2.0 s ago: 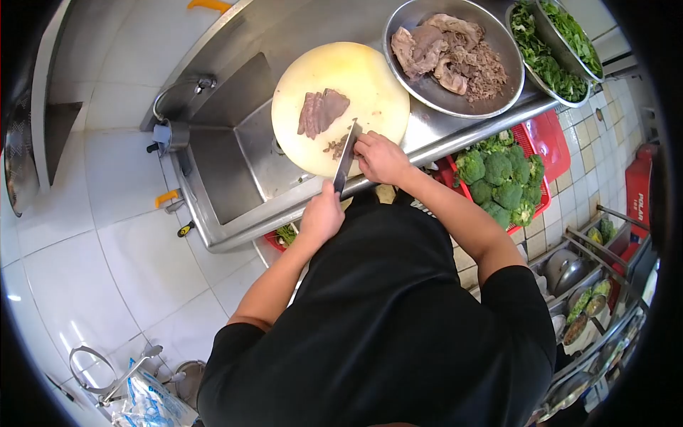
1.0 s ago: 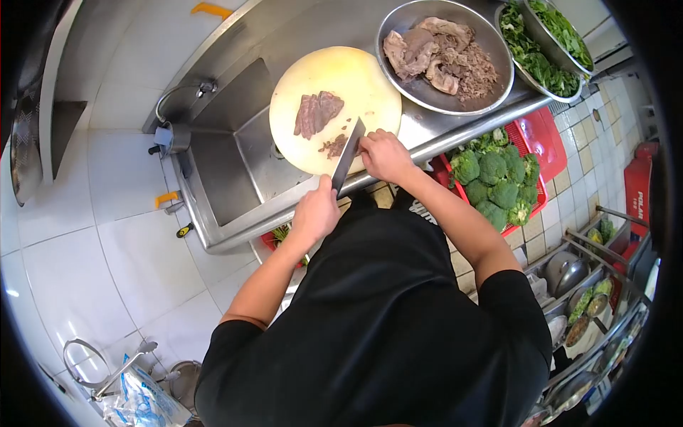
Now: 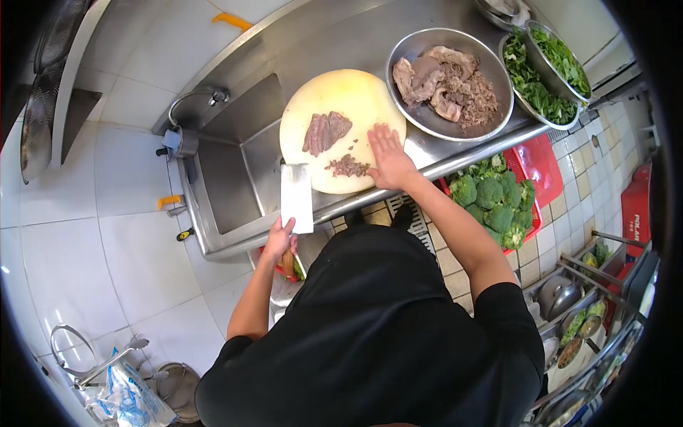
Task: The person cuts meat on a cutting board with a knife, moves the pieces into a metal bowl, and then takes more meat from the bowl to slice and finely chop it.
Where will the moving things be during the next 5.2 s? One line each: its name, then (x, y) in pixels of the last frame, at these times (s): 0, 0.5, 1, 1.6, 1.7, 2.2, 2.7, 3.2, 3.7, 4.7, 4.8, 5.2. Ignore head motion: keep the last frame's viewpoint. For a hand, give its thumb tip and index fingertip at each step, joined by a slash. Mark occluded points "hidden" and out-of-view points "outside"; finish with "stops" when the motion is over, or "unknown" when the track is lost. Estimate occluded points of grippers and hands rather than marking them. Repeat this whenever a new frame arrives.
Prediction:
cleaver with wooden handle: (296, 207) (336, 184) (407, 113) (293, 146) (281, 155) (271, 171) (295, 151) (300, 151) (301, 169) stops
pile of finely chopped meat: (348, 167) (341, 165) (420, 100) hidden hidden hidden hidden hidden hidden hidden hidden hidden
slice of cooked meat: hidden hidden hidden hidden (336, 124) (344, 139) (343, 176) (343, 176) (335, 181) (333, 172) stops
triangular slice of cooked meat: hidden hidden hidden hidden hidden (332, 127) (319, 138) (328, 162) (327, 161) (322, 160) (321, 159) (321, 166)
left hand: (294, 218)/(295, 217) (341, 195)/(342, 194) (406, 151)/(403, 148) (282, 157)/(298, 161) (270, 165)/(286, 169) (268, 184)/(275, 188) (289, 167)/(295, 168) (290, 170)/(289, 168) (285, 194)/(282, 191) stops
right hand: (371, 169)/(373, 132) (330, 161)/(345, 138) (415, 94)/(419, 90) (357, 132)/(356, 114) (336, 134)/(337, 114) (334, 148)/(341, 138) (317, 137)/(321, 134) (334, 152)/(338, 135) (333, 163)/(335, 148) (328, 167)/(330, 162) (326, 169)/(329, 165) (324, 181)/(325, 173)

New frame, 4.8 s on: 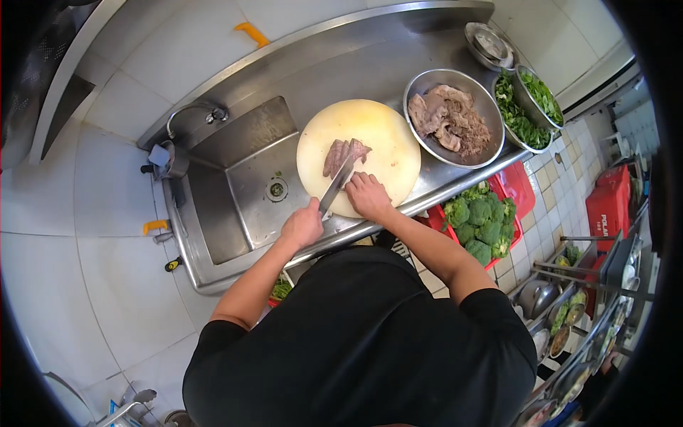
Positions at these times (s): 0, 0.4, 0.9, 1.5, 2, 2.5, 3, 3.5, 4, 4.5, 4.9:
cleaver with wooden handle: (334, 187) (334, 188) (340, 191) (345, 192) (350, 188) (355, 185) (352, 199) (357, 196) (361, 202) (368, 200) (369, 203)
triangular slice of cooked meat: (349, 184) (354, 189) (350, 192) (353, 193) (356, 194) (358, 194) (361, 195) (371, 199) (361, 192) stops
left hand: (320, 215)/(314, 208) (319, 217)/(313, 211) (326, 220)/(321, 216) (331, 219)/(325, 213) (334, 215)/(329, 210) (338, 212)/(333, 206) (339, 220)/(332, 215) (342, 219)/(336, 216) (345, 226)/(338, 221) stops
right hand: (351, 194)/(353, 189) (354, 204)/(354, 197) (355, 191)/(356, 186) (356, 195)/(357, 189) (359, 195)/(360, 189) (362, 196)/(363, 192) (367, 197)/(367, 194) (384, 202)/(382, 196) (376, 204)/(377, 198) (376, 207)/(379, 201) (378, 208)/(381, 204)

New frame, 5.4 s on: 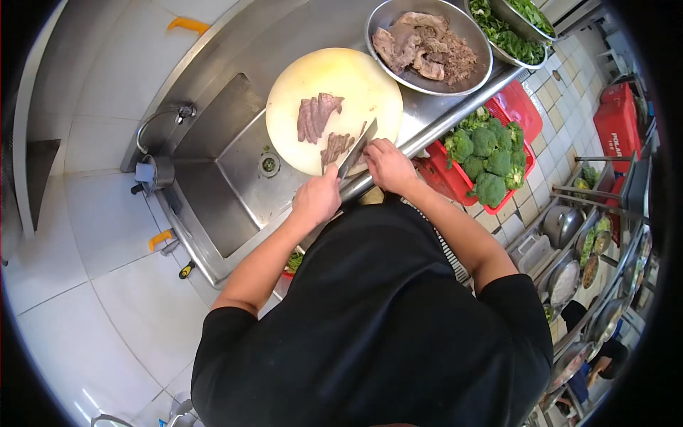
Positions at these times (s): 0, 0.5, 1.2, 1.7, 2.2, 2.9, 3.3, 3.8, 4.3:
cleaver with wooden handle: (355, 152) (357, 162) (274, 166) (263, 175) (277, 165) (310, 134) (295, 129) (299, 128) (307, 125)
left hand: (337, 181)/(330, 176) (339, 192)/(332, 188) (278, 189)/(276, 185) (269, 197)/(268, 194) (278, 191)/(274, 190) (294, 154)/(292, 150) (285, 156)/(283, 151) (288, 157)/(286, 150) (296, 159)/(290, 156)
right hand: (370, 161)/(369, 155) (377, 160)/(376, 156) (365, 154)/(341, 132) (322, 162)/(320, 158) (361, 167)/(322, 147) (326, 159)/(344, 141) (350, 169)/(365, 115) (323, 178)/(317, 137) (337, 163)/(339, 136)

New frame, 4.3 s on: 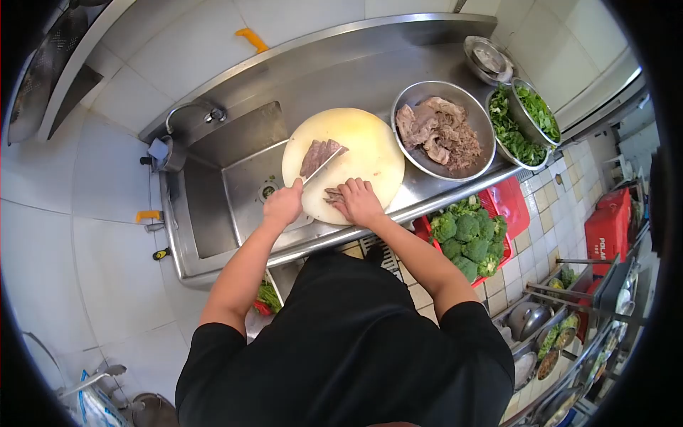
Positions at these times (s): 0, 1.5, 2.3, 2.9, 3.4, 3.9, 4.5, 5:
cleaver with wooden handle: (319, 169) (316, 189) (325, 190) (326, 204) (337, 196) (342, 189) (336, 208) (345, 202)
left hand: (300, 194)/(295, 190) (302, 215)/(295, 212) (313, 216)/(306, 212) (312, 233)/(306, 228) (324, 225)/(318, 219) (328, 215)/(321, 210) (321, 234)/(314, 228) (331, 230)/(325, 225)
right hand: (333, 210)/(342, 187) (332, 202)/(332, 191) (334, 204)/(335, 196) (340, 202)/(341, 198) (345, 202)/(345, 198) (347, 204)/(348, 199) (354, 204)/(354, 199) (359, 204)/(358, 200)

